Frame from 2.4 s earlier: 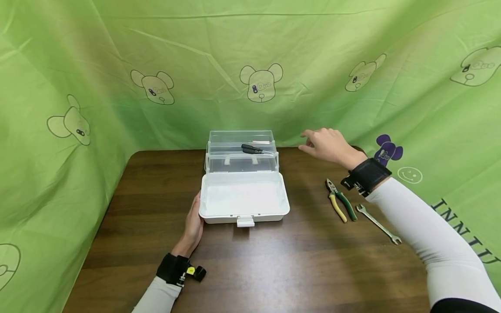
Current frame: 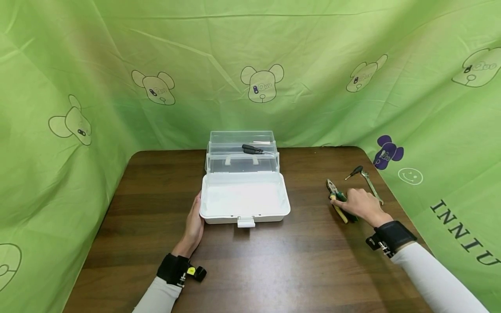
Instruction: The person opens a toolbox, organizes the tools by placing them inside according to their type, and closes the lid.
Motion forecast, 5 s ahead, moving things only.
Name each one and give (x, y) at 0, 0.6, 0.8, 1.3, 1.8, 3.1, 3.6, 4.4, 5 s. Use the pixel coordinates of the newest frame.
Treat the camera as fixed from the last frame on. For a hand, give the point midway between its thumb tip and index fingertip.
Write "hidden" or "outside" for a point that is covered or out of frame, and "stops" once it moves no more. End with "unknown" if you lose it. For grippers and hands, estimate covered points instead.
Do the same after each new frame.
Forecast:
green and yellow pliers: (337, 197) (338, 197) (338, 197) (338, 197) (338, 198) (330, 191) (317, 187) (287, 188) (259, 192)
right hand: (348, 205) (346, 209) (346, 208) (345, 207) (346, 206) (341, 201) (326, 193) (300, 196) (277, 198)

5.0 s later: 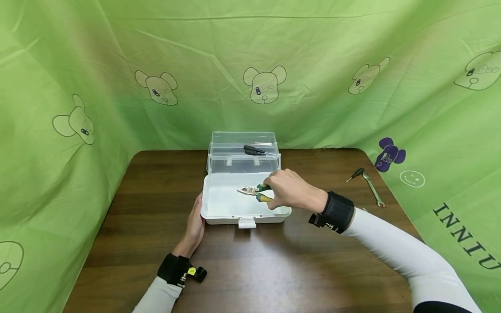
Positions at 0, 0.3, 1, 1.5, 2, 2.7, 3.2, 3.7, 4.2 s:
green and yellow pliers: (261, 193) (256, 196) (248, 202) (247, 204) stops
right hand: (278, 199) (272, 201) (265, 204) (261, 205) (255, 207) (256, 207) (260, 206) (262, 206) (273, 201)

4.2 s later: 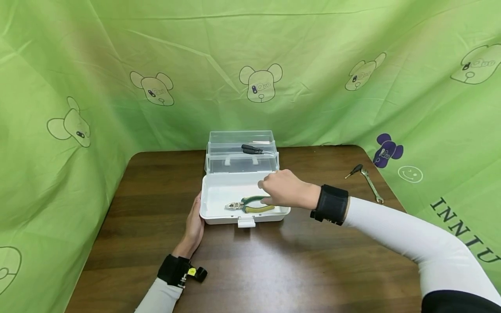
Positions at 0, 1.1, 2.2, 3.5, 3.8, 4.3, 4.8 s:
right hand: (271, 199) (316, 180) (369, 195) (392, 230) (394, 229) (389, 231) (387, 231)

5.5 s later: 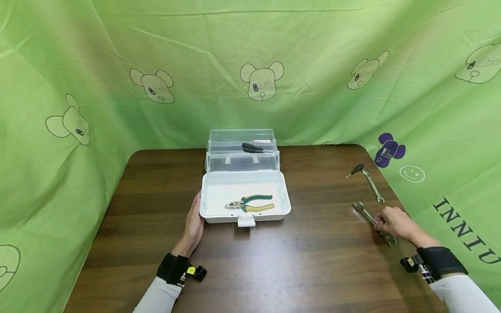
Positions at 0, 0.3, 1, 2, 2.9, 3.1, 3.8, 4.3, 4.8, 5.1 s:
silver open-end wrench: (375, 223) (370, 221) (351, 205) (309, 177) (274, 164) (266, 164) (255, 168) (251, 171) stops
right hand: (389, 230) (384, 226) (362, 212) (318, 183) (288, 166) (282, 164) (266, 169) (262, 170) stops

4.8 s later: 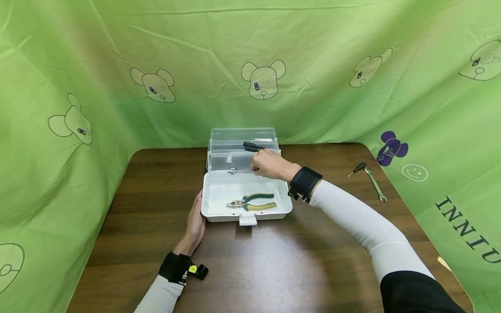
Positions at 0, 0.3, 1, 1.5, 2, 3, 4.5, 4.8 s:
right hand: (262, 170) (262, 168) (263, 170) (264, 170) (287, 164) (343, 157) (386, 173) (385, 179)

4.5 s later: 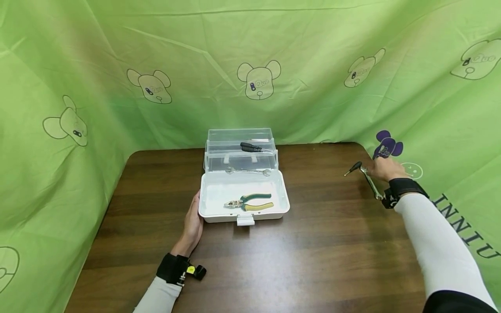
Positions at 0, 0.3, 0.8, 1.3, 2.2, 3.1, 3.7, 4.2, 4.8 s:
silver open-end wrench: (371, 183) (371, 183) (371, 183) (371, 183) (375, 185) (379, 188) (381, 189) (381, 189) (368, 187)
right hand: (382, 172) (381, 177) (381, 181) (381, 180) (381, 183) (386, 186) (392, 185) (393, 190) (377, 187)

